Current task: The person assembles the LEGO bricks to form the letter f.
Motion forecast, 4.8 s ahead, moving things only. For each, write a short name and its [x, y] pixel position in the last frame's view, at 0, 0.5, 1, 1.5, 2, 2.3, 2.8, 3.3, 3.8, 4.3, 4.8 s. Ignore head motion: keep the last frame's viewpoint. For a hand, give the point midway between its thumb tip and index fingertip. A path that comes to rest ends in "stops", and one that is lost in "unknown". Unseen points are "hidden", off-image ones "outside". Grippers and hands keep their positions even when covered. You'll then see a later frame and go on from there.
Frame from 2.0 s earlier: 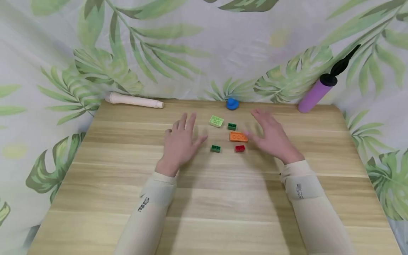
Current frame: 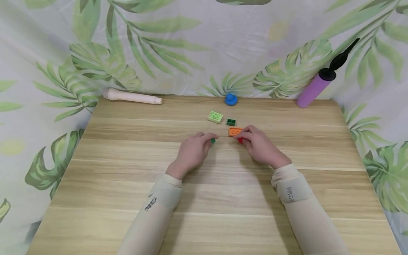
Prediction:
small red brick: [240, 140] [245, 136] [241, 134] [240, 133] [241, 133] [242, 133] [240, 133] [232, 135] [229, 135] [225, 132] [212, 139]
left hand: [207, 140] [205, 143] [204, 143] [203, 140] [205, 140] [203, 140] [203, 141] [203, 144] stops
right hand: [230, 140] [233, 138] [231, 136] [229, 134] [229, 134] [230, 134] [228, 134] [222, 136] [220, 137] [217, 134] [205, 141]

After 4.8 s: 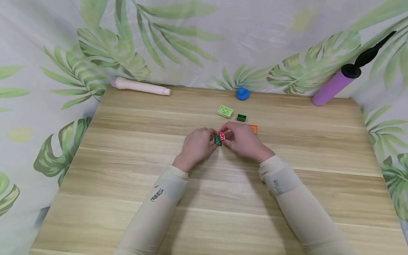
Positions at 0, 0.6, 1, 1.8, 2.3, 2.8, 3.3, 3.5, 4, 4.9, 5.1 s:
flat orange brick: [252, 129] [252, 129] [252, 129] [252, 129] [252, 129] [252, 129] [252, 129] [247, 132] [242, 123] [222, 134] [219, 132]
left hand: [209, 140] [209, 141] [209, 141] [209, 140] [208, 139] [208, 139] [210, 140] [210, 140] [211, 139] [210, 131] [207, 131]
right hand: [214, 137] [211, 140] [212, 141] [212, 141] [213, 138] [254, 118] [244, 125] [238, 131] [233, 122] [218, 128] [215, 131]

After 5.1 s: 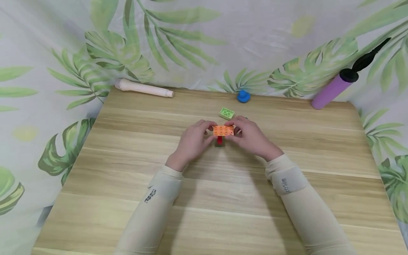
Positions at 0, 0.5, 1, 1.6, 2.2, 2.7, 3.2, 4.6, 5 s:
flat orange brick: [223, 130] [223, 135] [223, 137] stops
right hand: [217, 132] [218, 136] [218, 137] [218, 140] [218, 141] [218, 140] [218, 140] [245, 116] [234, 118]

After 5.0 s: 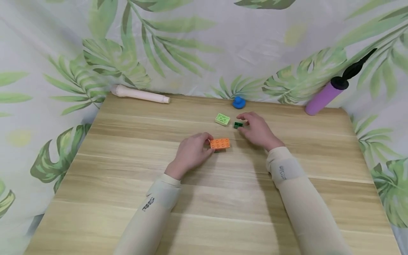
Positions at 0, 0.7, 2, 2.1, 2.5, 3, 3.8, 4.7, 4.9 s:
small dark green brick: [238, 125] [240, 124] [241, 125] [239, 126] [225, 135] [219, 140] stops
right hand: [230, 123] [230, 124] [231, 125] [228, 127] [215, 136] [211, 141] stops

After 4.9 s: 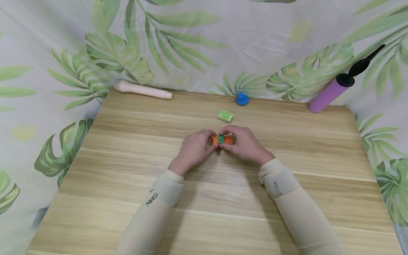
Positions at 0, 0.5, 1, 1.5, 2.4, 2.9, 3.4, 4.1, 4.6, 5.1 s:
light green brick: [225, 115] [225, 115] [225, 115] [225, 115] [235, 116] [239, 114] [240, 116] [237, 117] [228, 125] [226, 130]
left hand: [209, 141] [209, 141] [209, 142] [208, 142] [209, 142] [209, 141] [208, 142] [209, 141] [212, 127] [214, 131]
right hand: [212, 140] [228, 127] [228, 118] [218, 116] [231, 114] [234, 111] [229, 118] [228, 118] [219, 126] [218, 130]

